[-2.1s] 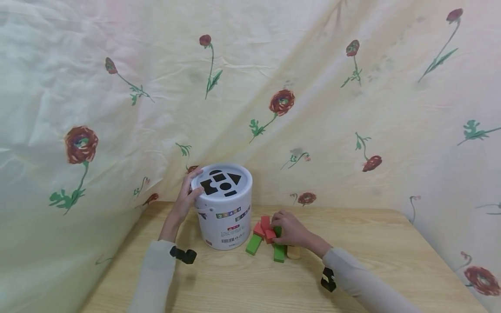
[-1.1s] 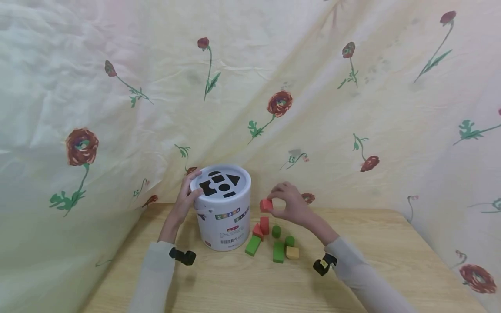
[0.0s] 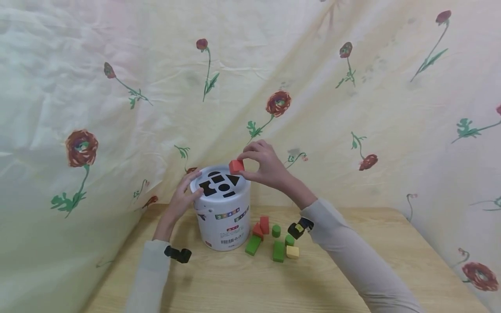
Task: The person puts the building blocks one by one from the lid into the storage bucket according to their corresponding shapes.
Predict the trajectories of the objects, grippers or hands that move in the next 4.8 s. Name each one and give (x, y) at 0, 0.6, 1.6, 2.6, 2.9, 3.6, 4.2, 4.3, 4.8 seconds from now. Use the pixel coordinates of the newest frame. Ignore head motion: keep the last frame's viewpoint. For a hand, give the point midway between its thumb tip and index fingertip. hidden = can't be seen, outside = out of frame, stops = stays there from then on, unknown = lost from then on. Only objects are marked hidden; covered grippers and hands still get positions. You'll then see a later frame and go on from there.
red cube block: (236, 167) (224, 168) (218, 174) hidden hidden hidden hidden hidden hidden
right hand: (246, 167) (233, 167) (227, 173) (228, 173) (231, 174) (252, 179) (271, 205) (272, 211) (280, 237)

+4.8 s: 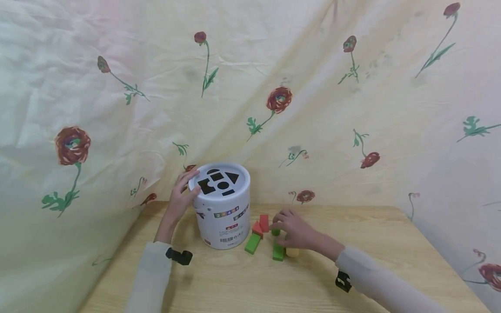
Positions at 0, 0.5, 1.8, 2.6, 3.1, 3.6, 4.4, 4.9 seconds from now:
green rectangular block: (278, 251) (279, 252) (274, 250) (269, 236) (265, 222) (256, 198) (234, 184) (230, 185)
right hand: (281, 236) (287, 251) (279, 251) (279, 235) (277, 220) (269, 194) (245, 181) (241, 182)

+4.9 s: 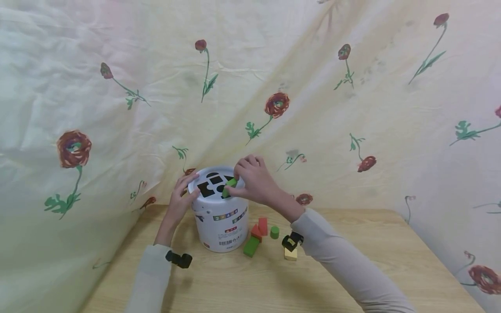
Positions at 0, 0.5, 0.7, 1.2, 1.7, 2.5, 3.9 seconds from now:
right hand: (240, 185) (239, 186) (240, 186) (239, 193) (241, 192) (260, 202) (282, 234)

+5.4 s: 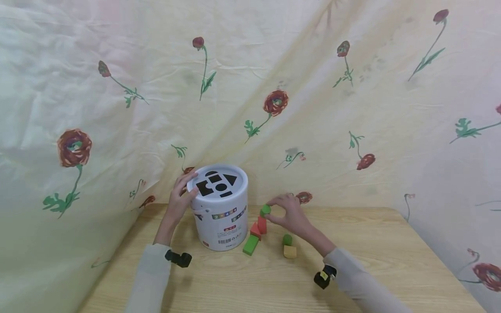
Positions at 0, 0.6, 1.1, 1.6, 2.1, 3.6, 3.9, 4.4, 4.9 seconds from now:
green cylinder block: (265, 211) (252, 190) (236, 178) (227, 178) (223, 181) hidden hidden hidden hidden
right hand: (274, 212) (260, 191) (245, 178) (236, 179) (232, 181) (239, 183) (250, 183) (275, 196) (291, 220)

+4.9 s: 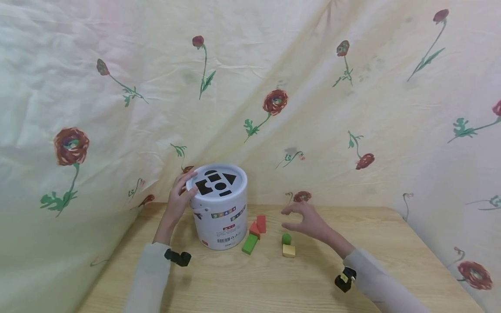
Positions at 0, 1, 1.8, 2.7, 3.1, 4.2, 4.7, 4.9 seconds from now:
green cylinder block: (287, 238) (286, 238) (284, 236) (276, 226) (267, 211) (237, 183) (231, 181) (229, 180)
right hand: (290, 219) (296, 237) (293, 237) (285, 226) (275, 211) (247, 183) (240, 182) (238, 180)

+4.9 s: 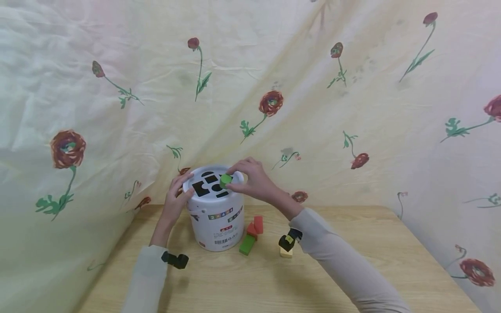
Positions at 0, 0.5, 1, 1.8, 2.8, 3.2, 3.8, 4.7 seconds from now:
right hand: (235, 181) (229, 181) (228, 182) (226, 183) (231, 183) (237, 185) (248, 195) (255, 236)

